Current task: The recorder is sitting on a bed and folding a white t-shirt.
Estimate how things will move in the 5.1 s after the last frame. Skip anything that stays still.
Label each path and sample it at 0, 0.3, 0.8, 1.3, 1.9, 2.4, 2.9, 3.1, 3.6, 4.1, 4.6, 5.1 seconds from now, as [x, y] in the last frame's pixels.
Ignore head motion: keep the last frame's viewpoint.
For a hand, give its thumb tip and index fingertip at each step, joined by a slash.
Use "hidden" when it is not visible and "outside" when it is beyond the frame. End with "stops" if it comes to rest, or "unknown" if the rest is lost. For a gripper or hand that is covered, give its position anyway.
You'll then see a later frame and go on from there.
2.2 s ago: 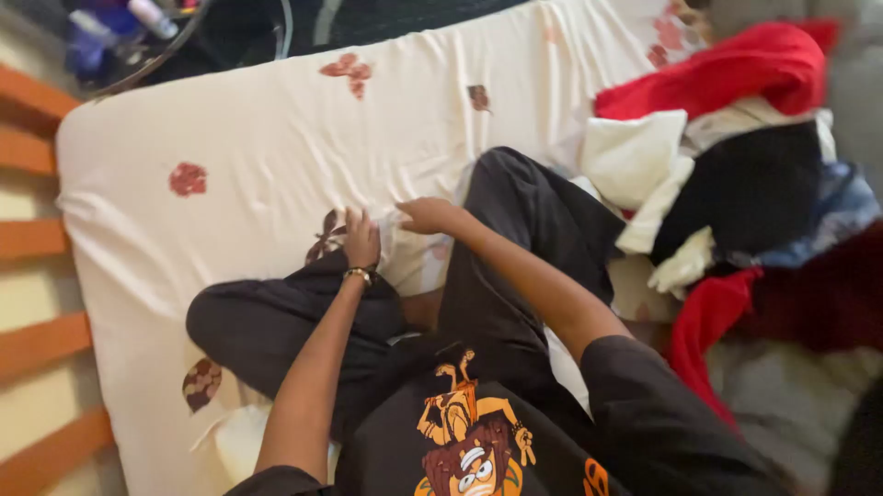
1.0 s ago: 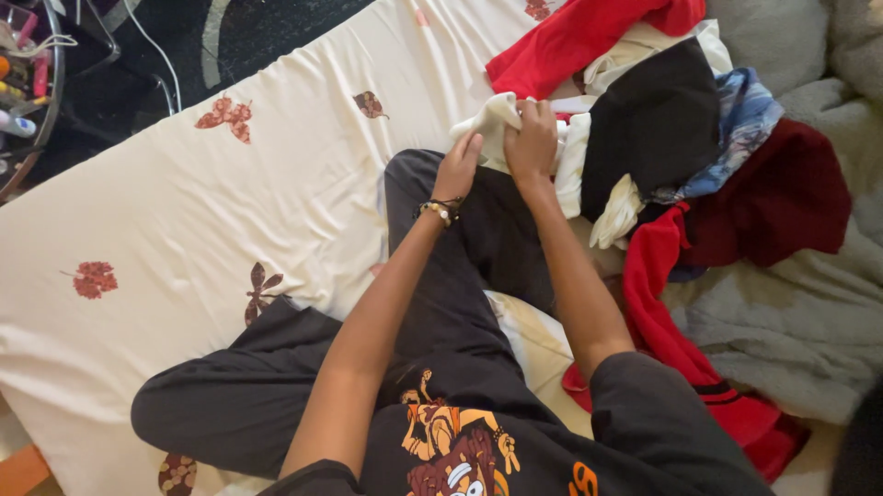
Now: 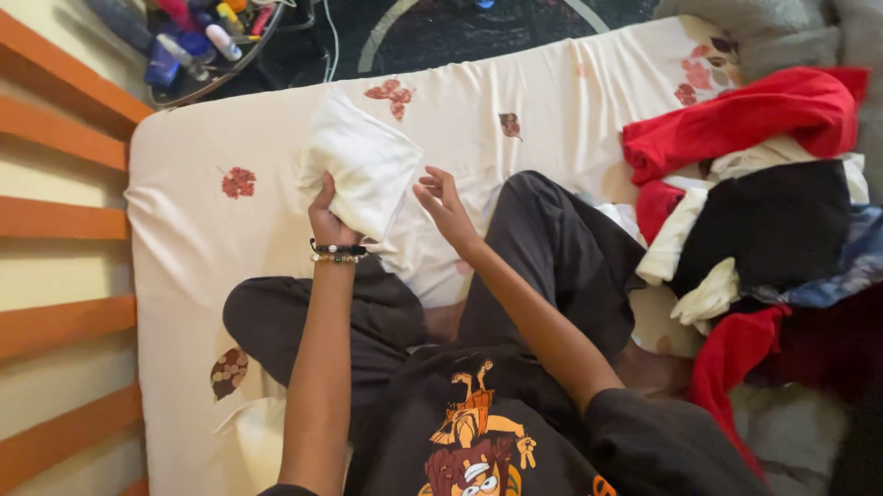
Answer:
white Chicago Bulls t-shirt: [362, 168] [333, 196] [353, 202] [327, 182] [321, 181] [335, 157] [334, 48] [363, 133] [375, 182] [377, 185] [382, 189] [368, 184]
left hand: [325, 176]/[340, 158] [297, 199]/[322, 181] [299, 203]/[339, 190] [296, 201]/[302, 200] [364, 193]/[340, 183] [351, 212]/[344, 205] [167, 69]/[169, 85] [260, 193]/[247, 193] [297, 230]/[286, 227] [308, 217]/[289, 220] [288, 209]/[295, 225] [183, 199]/[219, 180]
right hand: [416, 191]/[424, 169] [381, 187]/[370, 197] [372, 175]/[365, 178] [316, 133]/[315, 134] [335, 107]/[333, 109] [372, 52]/[369, 50] unknown

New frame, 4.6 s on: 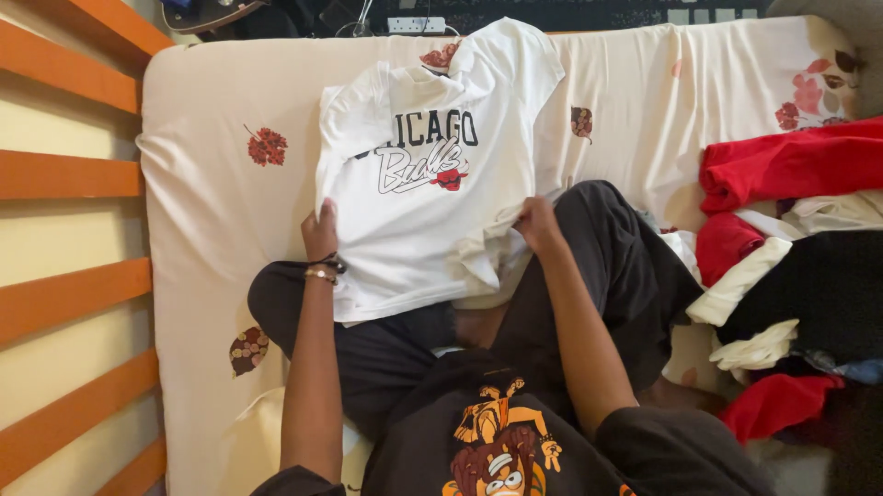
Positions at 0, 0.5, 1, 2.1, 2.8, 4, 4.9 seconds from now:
white Chicago Bulls t-shirt: [428, 183] [436, 215] [436, 73] [419, 162] [420, 162] [422, 179] [420, 190]
left hand: [326, 201]/[331, 216] [234, 226]/[270, 198] [240, 93]/[211, 33] [345, 241]/[318, 209] [293, 233]/[287, 224] [321, 268]/[295, 240] [272, 300]/[266, 300]
right hand: [522, 207]/[517, 206] [632, 182]/[599, 160] [681, 53]/[653, 30] [512, 211]/[514, 202] [541, 211]/[542, 197] [545, 254]/[547, 256] [564, 282]/[574, 276]

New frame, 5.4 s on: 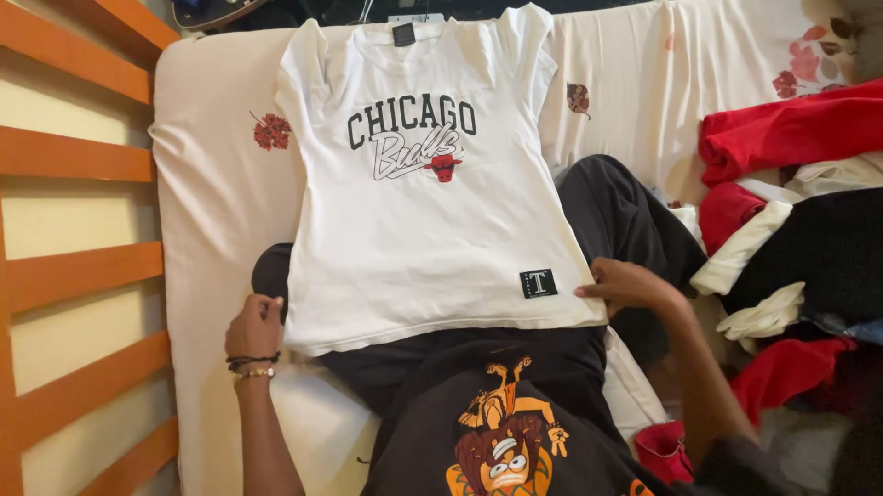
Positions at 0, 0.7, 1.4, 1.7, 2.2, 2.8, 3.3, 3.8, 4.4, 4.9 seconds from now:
white Chicago Bulls t-shirt: [430, 186] [410, 173] [419, 155] [422, 153] [420, 145] [414, 152] [413, 150] [402, 149] [404, 141] [395, 140]
left hand: [280, 299]/[270, 305] [400, 135]/[375, 108] [349, 74]/[316, 51] [335, 57]/[317, 57] [334, 50]/[313, 38] [366, 143]/[333, 123] [340, 148]/[299, 134] [306, 115]/[267, 111] [267, 83]/[249, 86] [250, 87]/[231, 82]
right hand: [578, 288]/[596, 280] [427, 127]/[436, 101] [514, 44]/[543, 27] [515, 28]/[526, 27] [541, 18]/[561, 20] [482, 115]/[514, 90] [488, 146]/[516, 128] [399, 121]/[415, 95] [387, 99]/[400, 72] [306, 87]/[314, 56]

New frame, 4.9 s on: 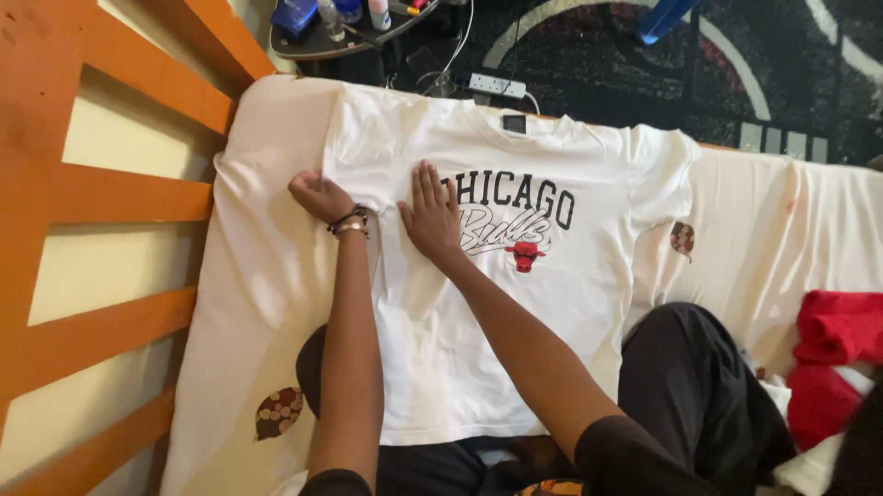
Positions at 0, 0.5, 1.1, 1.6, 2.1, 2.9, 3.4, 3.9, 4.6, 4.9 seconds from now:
white Chicago Bulls t-shirt: [490, 276] [486, 257] [485, 255] [490, 257] [495, 273] [498, 269] [501, 268] [500, 271] [502, 279] [498, 280]
left hand: [333, 177]/[313, 170] [363, 124]/[347, 100] [346, 123]/[327, 110] [439, 144]/[410, 105] [444, 165]/[418, 126] [472, 217]/[442, 186] [473, 217]/[446, 185] [471, 219]/[446, 187] [467, 225]/[442, 192] [463, 233]/[443, 200]
right hand: [403, 201]/[420, 166] [397, 196]/[410, 161] [397, 194]/[408, 159] [399, 209]/[409, 177] [461, 293]/[472, 259] [612, 197]/[636, 171] [679, 175]/[686, 176] [543, 226]/[573, 202] [520, 238]/[545, 210] [519, 241]/[545, 213]

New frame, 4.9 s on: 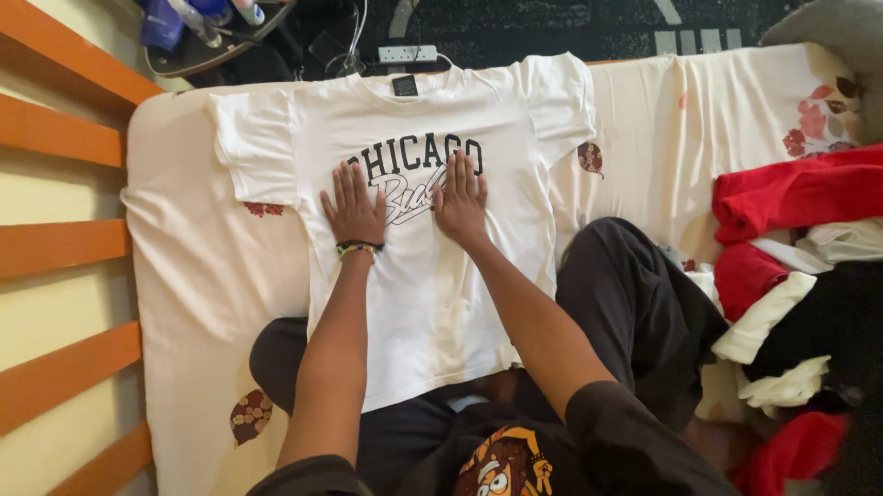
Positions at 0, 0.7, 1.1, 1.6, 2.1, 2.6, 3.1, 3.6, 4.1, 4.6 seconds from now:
left hand: [381, 193]/[352, 164] [372, 216]/[344, 187] [363, 225]/[332, 200] [363, 230]/[329, 207] [349, 225]/[295, 224] [341, 225]/[288, 230] stops

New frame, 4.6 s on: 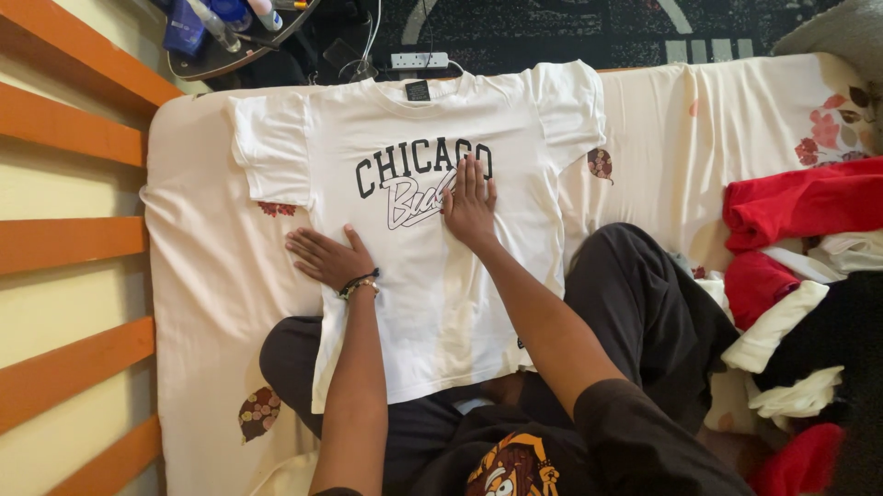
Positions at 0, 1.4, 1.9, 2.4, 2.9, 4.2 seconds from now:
left hand: [346, 225]/[295, 229] [345, 226]/[296, 228] [346, 226]/[296, 228] [346, 225]/[296, 227] [344, 225]/[294, 228] [277, 164]/[234, 152]
right hand: [446, 191]/[465, 160] [446, 191]/[465, 160] [446, 190]/[465, 160] [446, 191]/[465, 161] [440, 188]/[461, 159] [348, 183]/[355, 146]

